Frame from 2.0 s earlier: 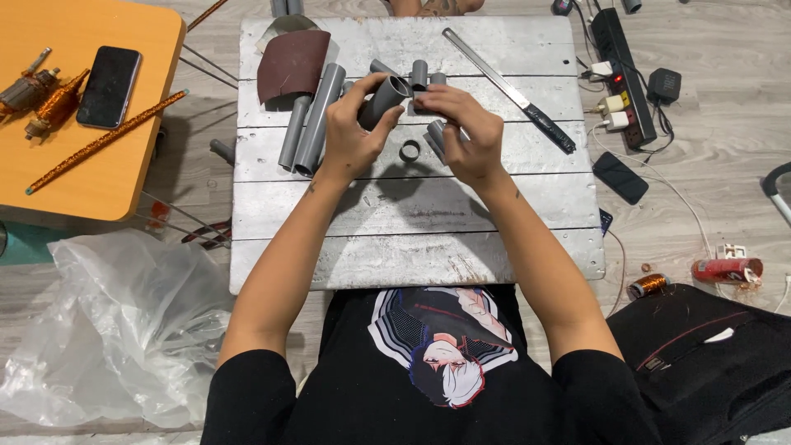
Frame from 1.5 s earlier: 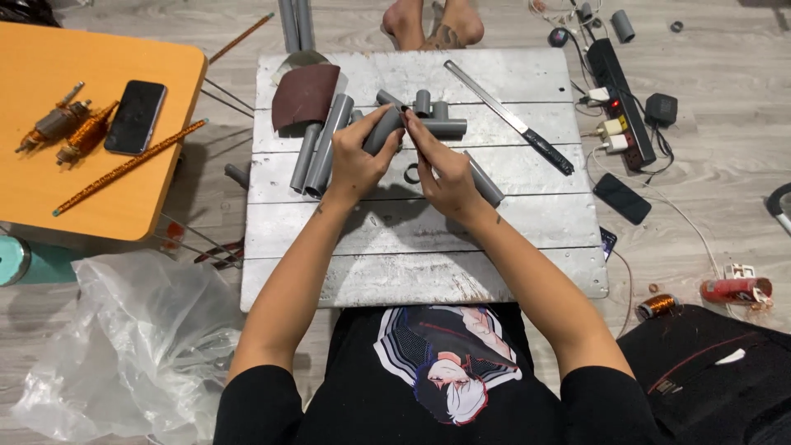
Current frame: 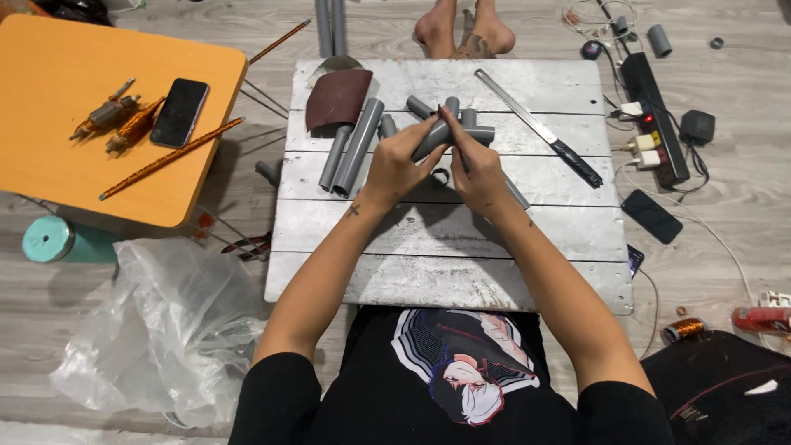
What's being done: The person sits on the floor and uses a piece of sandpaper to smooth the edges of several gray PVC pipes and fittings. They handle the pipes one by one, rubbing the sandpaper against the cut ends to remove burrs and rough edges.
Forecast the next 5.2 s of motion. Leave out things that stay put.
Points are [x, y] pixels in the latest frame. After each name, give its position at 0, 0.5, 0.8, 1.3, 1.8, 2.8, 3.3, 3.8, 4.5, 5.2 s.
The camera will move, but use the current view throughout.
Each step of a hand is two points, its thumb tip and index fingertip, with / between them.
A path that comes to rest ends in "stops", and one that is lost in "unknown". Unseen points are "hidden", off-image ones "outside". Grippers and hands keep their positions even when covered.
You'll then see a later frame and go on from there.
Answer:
short gray PVC pipe: [431, 140] [429, 131] [438, 138] [425, 132] [437, 145] [431, 141] [450, 165] [451, 198] [445, 227] [442, 227]
small folded piece of maroon sandpaper: [442, 116] [444, 122] [445, 119] [443, 123] [441, 120] [441, 120] [444, 179] stops
left hand: [443, 145]/[435, 117] [437, 139]/[427, 109] [441, 146]/[435, 115] [432, 138]/[425, 109] [440, 153]/[437, 123] [443, 147]/[433, 121] [445, 181]/[453, 154] [439, 219]/[450, 199] [428, 244]/[454, 223] [420, 239]/[451, 215]
right hand: [455, 147]/[444, 110] [454, 149]/[444, 112] [455, 148]/[447, 110] [453, 152]/[444, 115] [452, 157]/[443, 113] [454, 154]/[443, 115] [516, 144]/[497, 80] [538, 38]/[533, 73] [545, 23]/[509, 83] [527, 30]/[508, 90]

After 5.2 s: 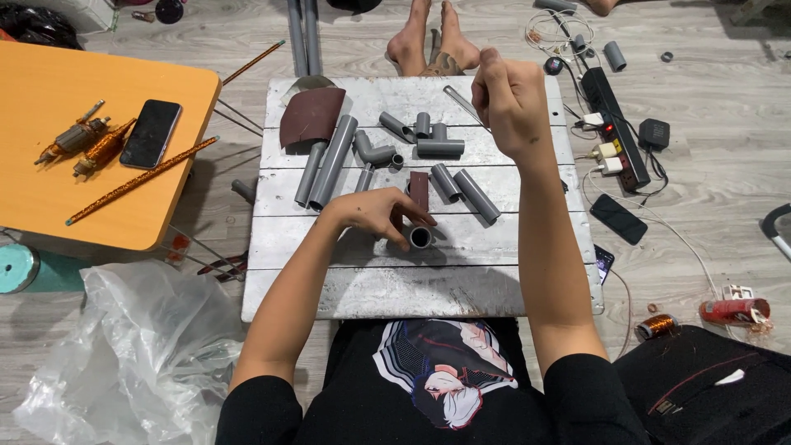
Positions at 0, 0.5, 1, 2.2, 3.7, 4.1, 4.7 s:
short gray PVC pipe: [418, 237] [401, 255] stops
left hand: [402, 251]/[431, 227] [393, 231]/[432, 217] [404, 227]/[420, 201] [411, 207]/[421, 192] [408, 207]/[421, 193] [408, 207]/[420, 192] [410, 199]/[416, 184]
right hand: [488, 50]/[475, 106] [481, 56]/[472, 106] [468, 76]/[509, 10] outside/[589, 5] unknown

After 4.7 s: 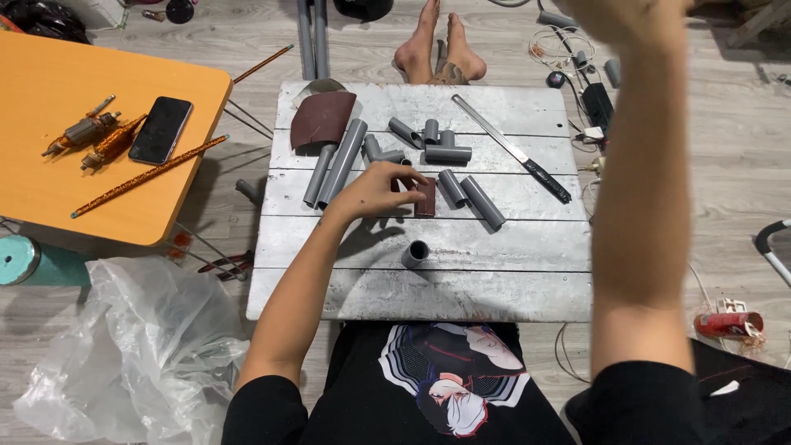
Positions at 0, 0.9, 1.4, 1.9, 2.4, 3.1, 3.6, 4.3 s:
short gray PVC pipe: [415, 253] [415, 253] [415, 253] [415, 253] [415, 253] [418, 181] [411, 173] [415, 180]
small folded piece of maroon sandpaper: [425, 198] [425, 198] [425, 198] [425, 198] [429, 199] [429, 178] [429, 161] [427, 161]
left hand: [419, 200]/[426, 185] [435, 190]/[448, 177] [448, 250]/[444, 249] [427, 190]/[440, 178] [409, 284]/[427, 242] [423, 198]/[426, 164] [416, 183]/[412, 157] [419, 190]/[416, 169]
right hand: outside/[533, 13] [499, 40]/[490, 84] [485, 51]/[481, 92] [490, 50]/[482, 96] [433, 191]/[435, 183] [423, 203]/[428, 174] [435, 172]/[428, 155] [433, 181]/[431, 146]

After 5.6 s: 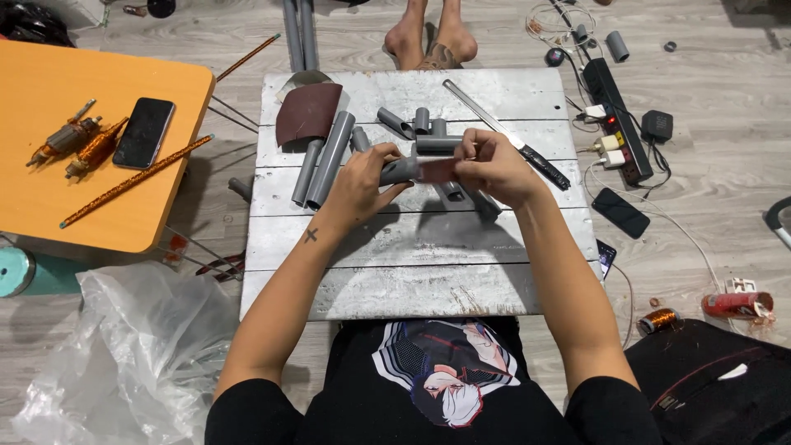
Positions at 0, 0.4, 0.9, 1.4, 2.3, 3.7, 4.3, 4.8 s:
short gray PVC pipe: [398, 171] [396, 169] [394, 172] [384, 159] [400, 164] [398, 166] [393, 162] [382, 153]
small folded piece of maroon sandpaper: [439, 171] [438, 169] [440, 137] [403, 148] [432, 158] [416, 153] [414, 152] [432, 142]
left hand: [406, 181]/[397, 156] [405, 179]/[394, 151] [406, 178]/[395, 152] [395, 168]/[386, 146] [405, 172]/[403, 150] [404, 175]/[402, 153] [405, 170]/[399, 148] [400, 161]/[387, 133]
right hand: [457, 168]/[474, 158] [462, 169]/[486, 159] [455, 142]/[465, 123] [417, 172]/[405, 146] [415, 173]/[412, 142] [422, 174]/[408, 141] [422, 179]/[410, 140] [436, 159]/[433, 114]

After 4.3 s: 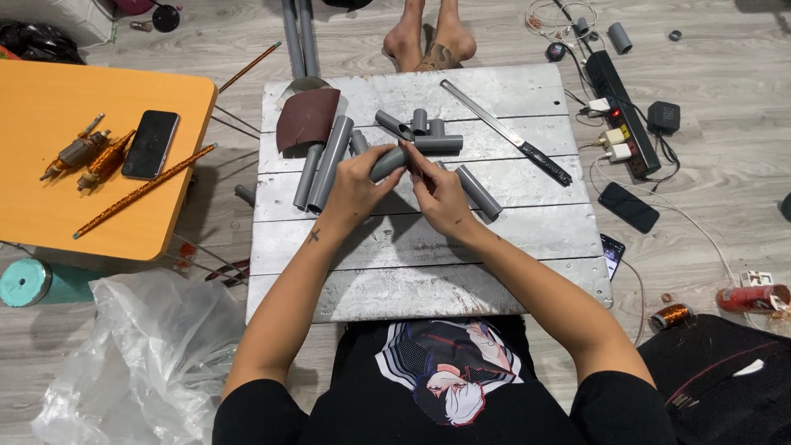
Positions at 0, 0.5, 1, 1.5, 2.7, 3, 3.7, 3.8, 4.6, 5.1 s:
small folded piece of maroon sandpaper: [407, 152] [425, 142] [421, 144] [415, 140] [401, 143] stops
left hand: [403, 171]/[396, 149] [396, 162]/[382, 135] [394, 167]/[391, 140] [392, 159]/[395, 143] [404, 161]/[396, 145] [404, 165]/[393, 147] [404, 169]/[392, 143] [402, 167]/[389, 141] [406, 169]/[398, 142] [403, 167]/[399, 139]
right hand: [419, 179]/[406, 141] [433, 158]/[428, 115] [432, 158]/[415, 144] [430, 157]/[424, 125] [412, 169]/[400, 141] [412, 170]/[401, 140] [424, 164]/[408, 130] [424, 165]/[408, 132] [421, 173]/[411, 134] [419, 172]/[409, 133]

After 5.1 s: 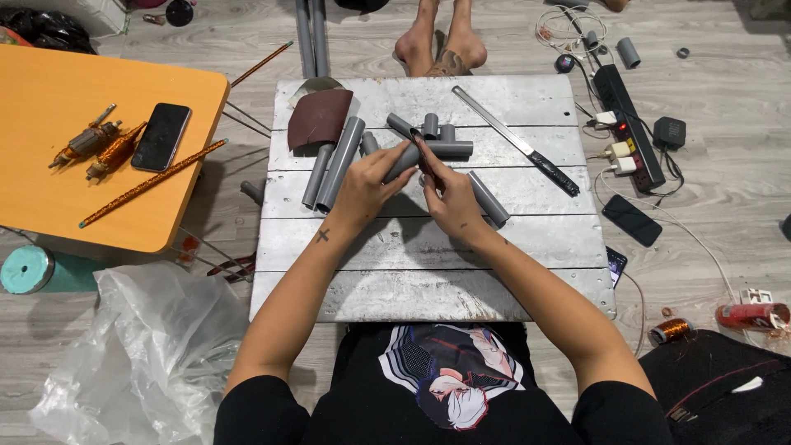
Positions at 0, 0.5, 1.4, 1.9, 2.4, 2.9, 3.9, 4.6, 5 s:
short gray PVC pipe: [402, 161] [394, 153] [389, 149] [398, 165] [397, 159] [401, 162] [409, 167] [400, 162] [395, 164]
left hand: [414, 170]/[411, 142] [409, 162]/[402, 136] [405, 162]/[395, 128] [416, 173]/[409, 146] [415, 167]/[409, 143] [417, 167]/[410, 143] [423, 174]/[418, 148] [407, 164]/[415, 148] [401, 157]/[414, 155]
right hand: [430, 176]/[421, 137] [429, 177]/[418, 138] [438, 169]/[432, 126] [433, 173]/[423, 135] [431, 178]/[421, 139] [428, 183]/[419, 137] [434, 185]/[422, 134] [440, 173]/[429, 137] [427, 186]/[415, 156]

